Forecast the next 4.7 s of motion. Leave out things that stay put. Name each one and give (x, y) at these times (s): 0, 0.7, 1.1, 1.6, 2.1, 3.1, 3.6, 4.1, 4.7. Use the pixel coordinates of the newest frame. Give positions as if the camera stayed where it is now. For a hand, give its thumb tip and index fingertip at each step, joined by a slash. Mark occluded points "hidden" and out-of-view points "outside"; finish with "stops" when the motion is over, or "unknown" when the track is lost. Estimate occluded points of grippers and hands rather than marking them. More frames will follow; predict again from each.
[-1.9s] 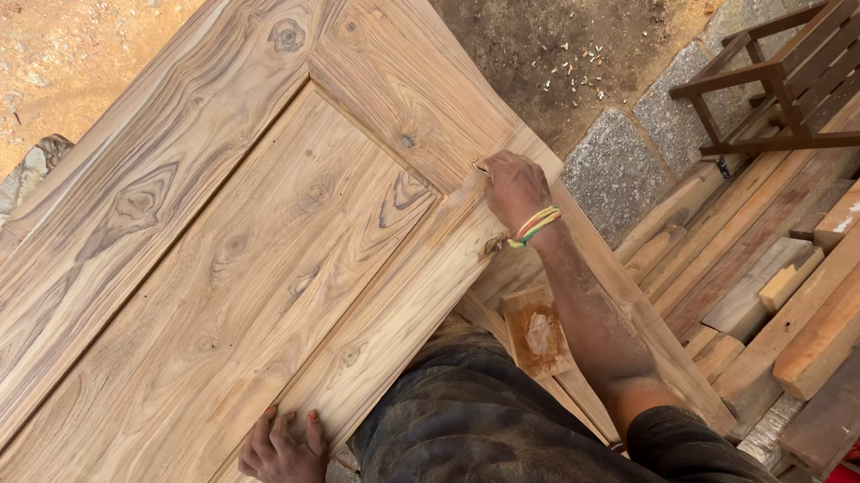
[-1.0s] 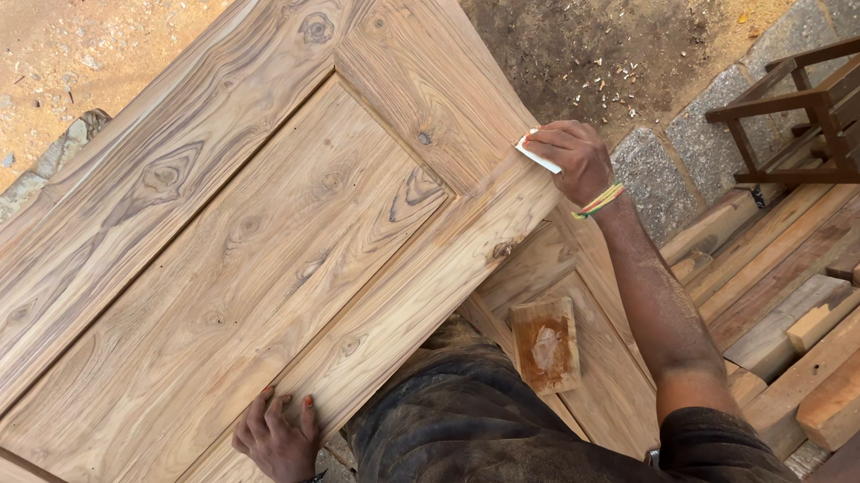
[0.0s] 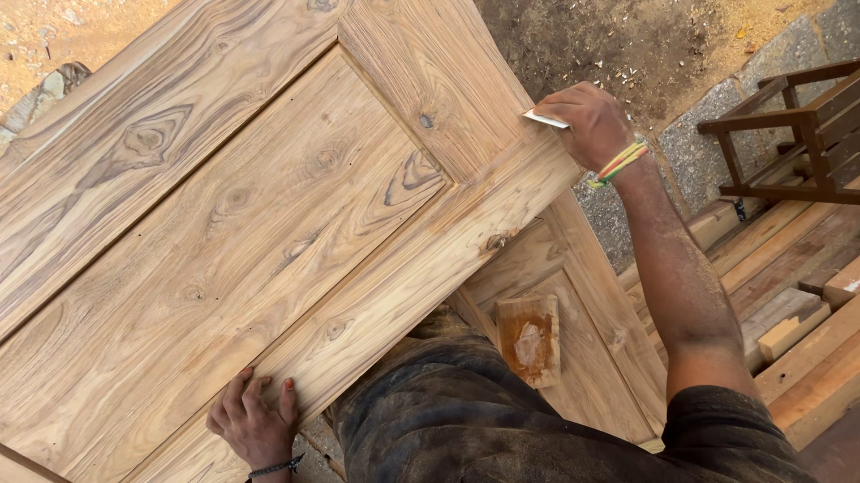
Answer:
small flat metal putty scraper: (547, 119) (562, 149) (555, 121) (560, 149) (535, 156) (548, 156) (506, 202) (512, 227) (510, 162)
right hand: (550, 121)/(538, 110) (569, 150)/(552, 140) (566, 114)/(544, 115) (574, 155)/(553, 151) (554, 155)/(533, 151) (552, 167)/(541, 155) (511, 217)/(508, 201) (523, 237)/(507, 211) (519, 173)/(510, 168)

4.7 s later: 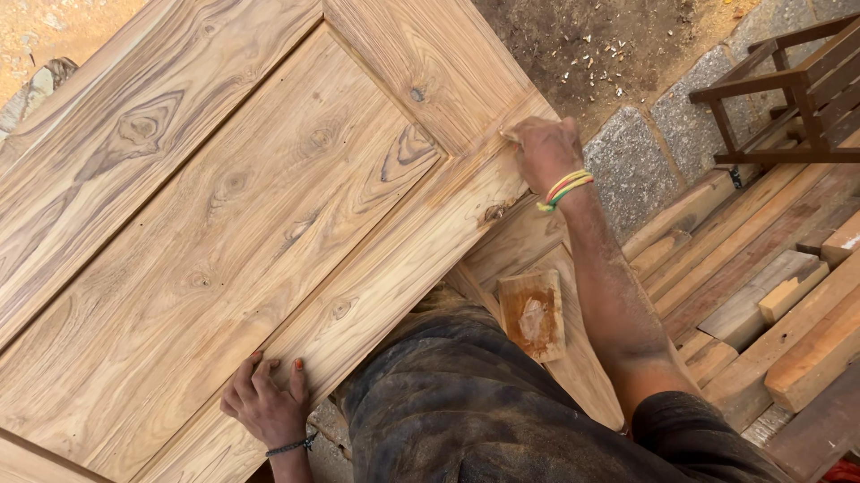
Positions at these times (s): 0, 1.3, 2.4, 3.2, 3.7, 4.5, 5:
small flat metal putty scraper: (511, 137) (532, 159) (513, 190) (433, 64) (433, 93) (426, 43) (440, 84)
left hand: (298, 358)/(273, 366) (297, 354)/(267, 357) (296, 312)/(273, 307) (186, 214)/(158, 220) (191, 209)/(167, 218) (201, 207)/(170, 211) (201, 203)/(172, 210)
right hand: (520, 147)/(511, 144) (534, 167)/(527, 160) (524, 190)/(502, 171) (445, 79)/(432, 53) (446, 105)/(425, 85) (432, 52)/(421, 37) (452, 87)/(440, 74)

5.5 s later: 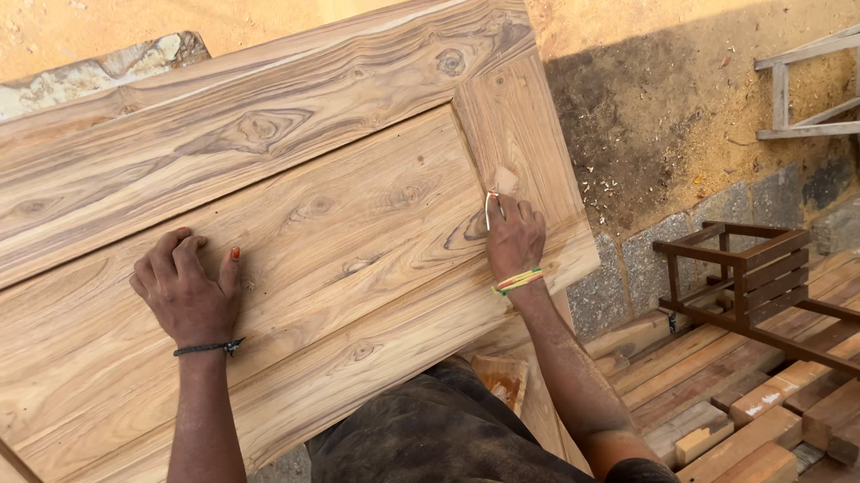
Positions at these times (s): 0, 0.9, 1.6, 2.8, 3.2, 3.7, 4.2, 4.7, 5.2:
small flat metal putty scraper: (490, 209) (520, 206) (501, 185) (516, 154) (510, 228) (489, 156) (517, 242) (585, 373) (556, 472)
left hand: (238, 248)/(202, 248) (232, 254)/(203, 261) (232, 258)/(201, 256) (232, 254)/(196, 253) (228, 250)/(196, 247) (230, 257)/(196, 258) (228, 252)/(192, 252) (199, 268)/(175, 271) (251, 283)/(199, 271)
right hand: (496, 221)/(493, 199) (541, 208)/(515, 206) (525, 194)/(500, 187) (523, 160)/(511, 148) (527, 235)/(510, 229) (503, 163)/(488, 153) (527, 250)/(514, 239) (584, 380)/(587, 367) (555, 466)/(561, 459)

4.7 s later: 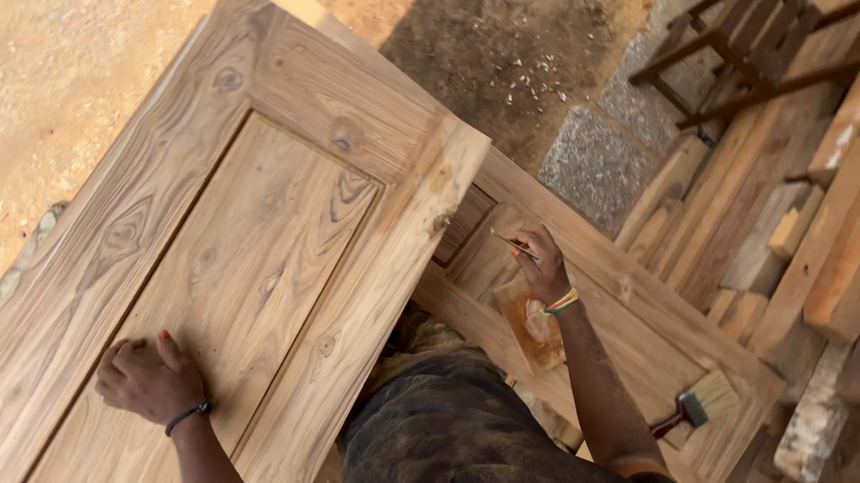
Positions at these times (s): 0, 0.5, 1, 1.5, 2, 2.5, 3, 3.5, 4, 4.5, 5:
small flat metal putty scraper: (513, 244) (593, 344) (551, 312) (544, 310) (553, 312) (576, 235) (336, 67) (384, 26) (417, 65) (430, 76) (333, 36)
left hand: (165, 346)/(148, 357) (196, 334)/(163, 347) (241, 339)/(213, 347) (262, 329)/(234, 340) (270, 331)/(249, 338) (224, 313)/(202, 310) (131, 140)/(129, 146) (122, 162)/(135, 169) (181, 177)/(176, 186) (198, 175)/(189, 184) (159, 132)/(157, 142)
right hand: (515, 250)/(511, 238) (589, 339)/(592, 330) (554, 319)/(551, 306) (547, 315)/(542, 305) (549, 323)/(551, 315) (574, 236)/(578, 225) (339, 69)/(326, 59) (384, 21)/(388, 8) (418, 67)/(420, 63) (429, 78)/(431, 75) (336, 41)/(323, 28)

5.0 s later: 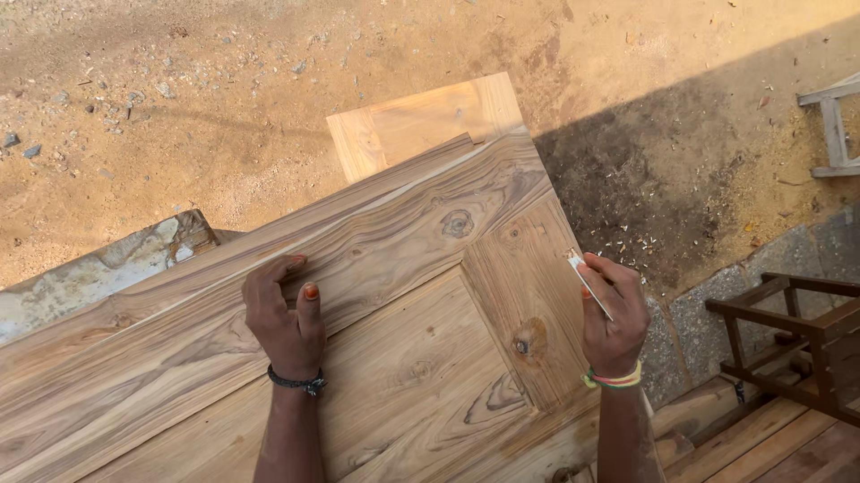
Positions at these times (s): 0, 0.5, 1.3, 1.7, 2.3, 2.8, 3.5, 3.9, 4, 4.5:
small flat metal putty scraper: (589, 282) (461, 264) (462, 244) (464, 228) (493, 232) (482, 169) (394, 244) (526, 189) (514, 195) (493, 202)
left hand: (312, 282)/(294, 263) (295, 276)/(279, 261) (298, 274)/(283, 262) (290, 272)/(275, 263) (283, 278)/(267, 258) (270, 277)/(262, 258) (268, 280)/(267, 256) stops
right hand: (586, 285)/(584, 266) (481, 276)/(447, 255) (481, 251)/(452, 239) (482, 241)/(451, 228) (512, 232)/(482, 220) (482, 178)/(485, 166) (398, 250)/(395, 235) (514, 195)/(511, 175) (509, 200)/(496, 181) (515, 206)/(484, 195)

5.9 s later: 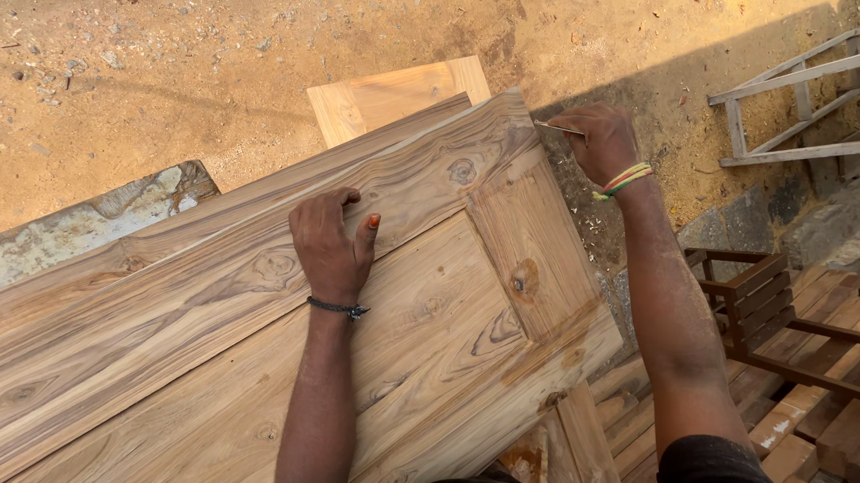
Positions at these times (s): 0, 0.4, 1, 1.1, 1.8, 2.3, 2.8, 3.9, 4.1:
small flat metal putty scraper: (559, 127) (550, 180) (528, 158) (523, 171) (525, 222) (510, 161) (525, 200) (545, 149) (520, 184)
right hand: (561, 137)/(548, 130) (561, 183)/(539, 176) (532, 164)/(517, 156) (532, 177)/(514, 168) (541, 228)/(517, 211) (518, 170)/(498, 161) (538, 201)/(520, 197) (544, 160)/(532, 134) (531, 196)/(513, 168)

